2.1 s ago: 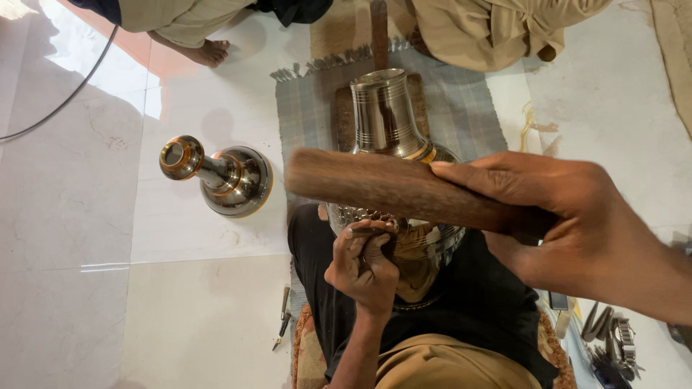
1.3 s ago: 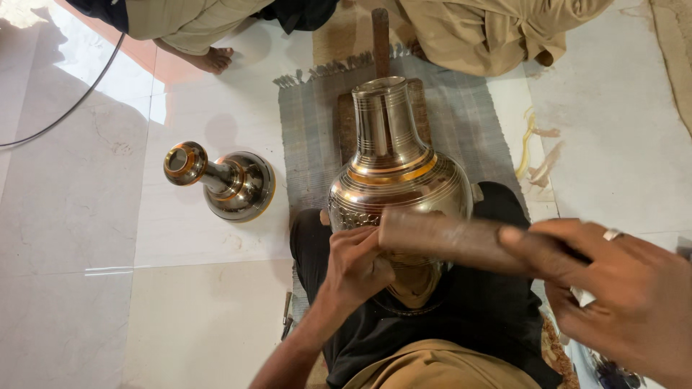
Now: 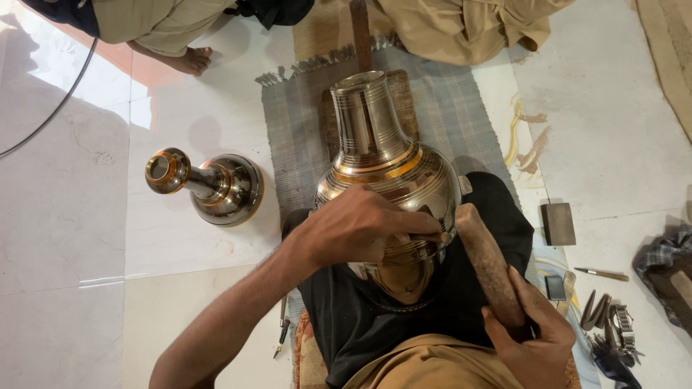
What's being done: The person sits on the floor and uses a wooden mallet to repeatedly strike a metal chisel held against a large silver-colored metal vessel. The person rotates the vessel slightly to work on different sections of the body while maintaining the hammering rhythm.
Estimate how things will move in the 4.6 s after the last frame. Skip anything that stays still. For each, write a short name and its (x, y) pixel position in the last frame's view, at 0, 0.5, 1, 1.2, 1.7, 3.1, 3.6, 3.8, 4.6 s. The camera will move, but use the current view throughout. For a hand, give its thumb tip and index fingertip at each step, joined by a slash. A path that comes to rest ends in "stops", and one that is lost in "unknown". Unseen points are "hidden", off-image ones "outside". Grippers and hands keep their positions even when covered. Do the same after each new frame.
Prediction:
wooden mallet stick: (497, 279) (542, 305) (518, 250) (496, 227) (463, 205) (482, 224) (516, 268) (506, 277) (537, 271)
small metal chisel: (430, 237) (432, 249) (414, 227) (389, 228) (362, 239) (387, 233) (417, 243) (409, 230) (423, 236)
left hand: (387, 237)/(437, 227) (391, 236)/(445, 241) (379, 239)/(408, 223) (365, 237)/(382, 216) (363, 243)/(353, 229) (373, 246)/(385, 227) (382, 249)/(414, 227) (380, 238)/(419, 219) (382, 234)/(432, 224)
right hand: (488, 312)/(513, 271) (509, 319)/(533, 290) (534, 292)/(540, 245) (524, 273)/(503, 213) (513, 237)/(442, 187) (525, 262)/(477, 205) (537, 297)/(533, 270) (514, 314)/(529, 274) (518, 302)/(534, 266)

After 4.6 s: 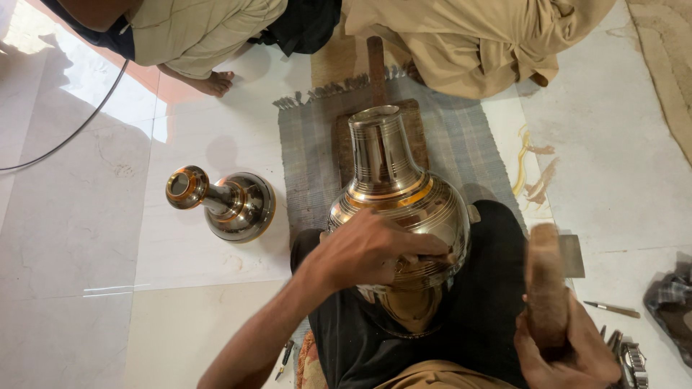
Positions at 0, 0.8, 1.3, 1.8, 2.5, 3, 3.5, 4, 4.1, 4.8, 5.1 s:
wooden mallet stick: (547, 297) (481, 228) (490, 220) (468, 220) (525, 265) (495, 312) (564, 323) (523, 236) (501, 237) (479, 192) (476, 192)
small metal chisel: (435, 257) (382, 248) (373, 286) (389, 244) (415, 242) (443, 246) (447, 268) (416, 233) (400, 239) (379, 238) (380, 247)
left hand: (394, 254)/(444, 247) (374, 262)/(373, 235) (380, 273)/(368, 247) (378, 255)/(390, 233) (392, 253)/(420, 229) (419, 241)/(464, 238) (420, 259)/(460, 260) (387, 247)/(417, 221) (382, 244)/(405, 216) (379, 242)/(370, 226) (376, 247)/(379, 228)
right hand: (527, 328)/(544, 293) (546, 258)/(455, 209) (466, 252)/(381, 226) (535, 262)/(462, 205) (568, 313)/(543, 254) (492, 351)/(509, 302) (515, 344)/(537, 310) (540, 282)/(533, 227) (538, 260)/(524, 201) (501, 214)/(410, 172) (476, 227)/(375, 185)

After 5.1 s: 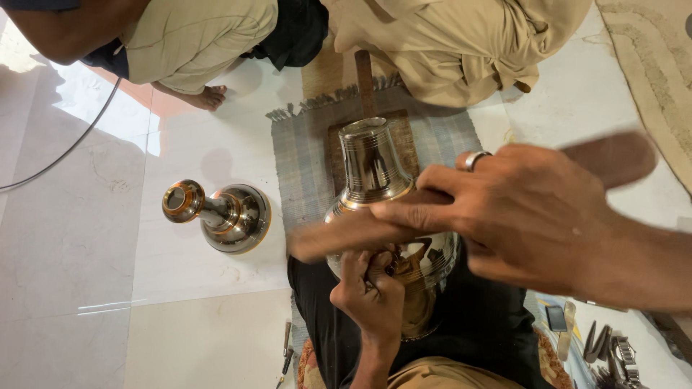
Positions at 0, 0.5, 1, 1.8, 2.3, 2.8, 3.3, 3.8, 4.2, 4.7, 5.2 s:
wooden mallet stick: (465, 202) (503, 214) (527, 234) (465, 195) (459, 204) (526, 259) (514, 221) (495, 226) (461, 202) (531, 276) (475, 278)
small metal chisel: (373, 256) (386, 237) (414, 230) (374, 245) (389, 246) (410, 242) (416, 239) (387, 266) (344, 255) (407, 262) (389, 265)
large silver metal vessel: (393, 229) (390, 233) (393, 236) (391, 236) (395, 240) (398, 242) (403, 238) (400, 244) (414, 249) (429, 234) (405, 236)
left hand: (369, 257)/(372, 238) (378, 244)/(394, 228) (379, 239)/(415, 227) (368, 258)/(363, 232) (379, 249)/(383, 229) (392, 245)/(415, 233) (387, 250)/(415, 231) (397, 268)/(391, 233) (361, 263)/(351, 244) (412, 277)/(407, 251) (387, 276)/(377, 256)
right hand: (466, 236)/(368, 197) (545, 245)/(482, 199) (519, 283)/(527, 229) (514, 218)/(412, 184) (535, 235)/(456, 188) (544, 299)/(542, 248) (538, 266)/(525, 211) (536, 253)/(455, 194) (515, 259)/(478, 185) (508, 317)/(540, 268) (508, 314)/(495, 259)

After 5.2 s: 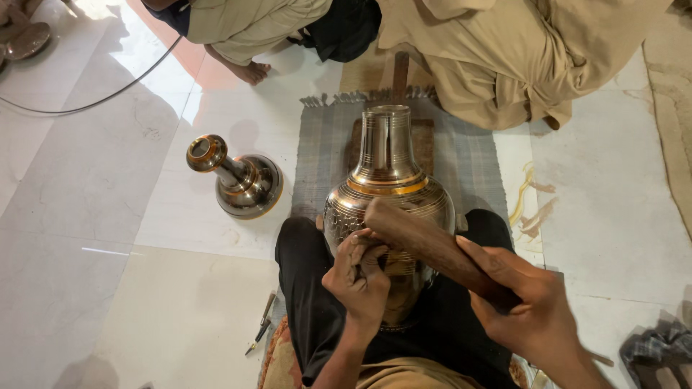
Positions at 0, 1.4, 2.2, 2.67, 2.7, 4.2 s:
wooden mallet stick: (446, 257) (495, 287) (496, 331) (498, 315) (493, 318) (489, 310)
small metal chisel: (370, 240) (415, 258) (423, 274) (415, 268) (411, 267) (412, 262)
large silver metal vessel: (389, 219) (380, 234) (375, 229) stops
left hand: (367, 252)/(360, 227) (380, 261)/(422, 249) (391, 261)/(433, 265) (381, 266)/(417, 256) (379, 264)/(413, 251) (386, 264)/(424, 247)
right hand: (472, 296)/(465, 239) (518, 335)/(524, 290) (501, 334)/(508, 310) (512, 334)/(517, 296) (511, 332)/(515, 293) (525, 327)/(524, 297)

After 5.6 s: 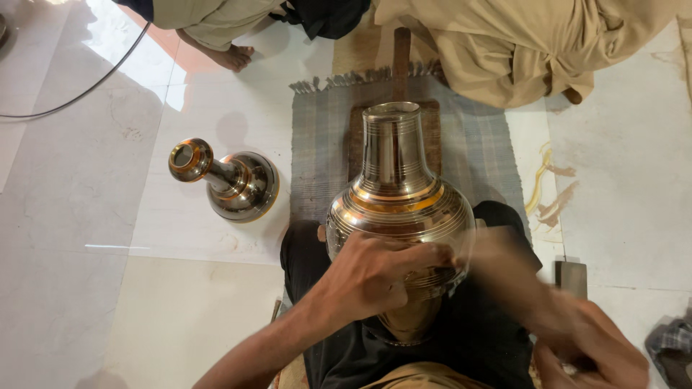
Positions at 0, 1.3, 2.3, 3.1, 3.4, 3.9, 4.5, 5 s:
wooden mallet stick: (524, 294) (503, 231) (495, 301) (520, 305) (518, 296) (509, 245) (507, 240) (491, 213)
small metal chisel: (441, 263) (381, 273) (457, 246) (446, 262) (437, 253) (414, 242) (382, 234) (380, 237)
left hand: (399, 279)/(447, 247) (390, 258)/(397, 240) (406, 246)/(463, 238) (405, 255)/(458, 252) (392, 261)/(441, 237) (389, 263)/(413, 234) (391, 243)/(389, 220) (380, 257)/(369, 222)
right hand: (553, 330)/(561, 291) (543, 254)/(463, 202) (511, 323)/(507, 291) (514, 345)/(529, 313) (556, 327)/(566, 293) (540, 289)/(514, 227) (549, 286)/(521, 221) (510, 244)/(451, 187)

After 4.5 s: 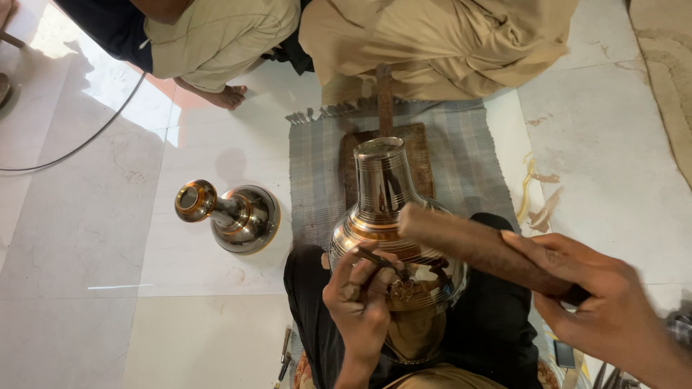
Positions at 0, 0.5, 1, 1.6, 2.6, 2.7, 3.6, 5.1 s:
wooden mallet stick: (497, 256) (478, 235) (492, 218) (545, 281) (515, 275) (524, 261) (490, 239) (500, 230)
small metal chisel: (378, 261) (377, 264) (393, 261) (430, 268) (436, 254) (426, 253) (390, 271) (413, 245)
left hand: (388, 269)/(383, 248) (379, 283)/(365, 251) (390, 284)/(387, 240) (394, 280)/(428, 256) (394, 262)/(442, 248) (393, 269)/(432, 242) (383, 278)/(393, 250) (388, 255)/(415, 235)
right hand: (541, 298)/(508, 237) (499, 262)/(438, 213) (529, 246)/(451, 203) (558, 323)/(540, 272) (533, 318)/(540, 269) (535, 307)/(534, 253) (504, 262)/(455, 207) (520, 271)/(510, 219)

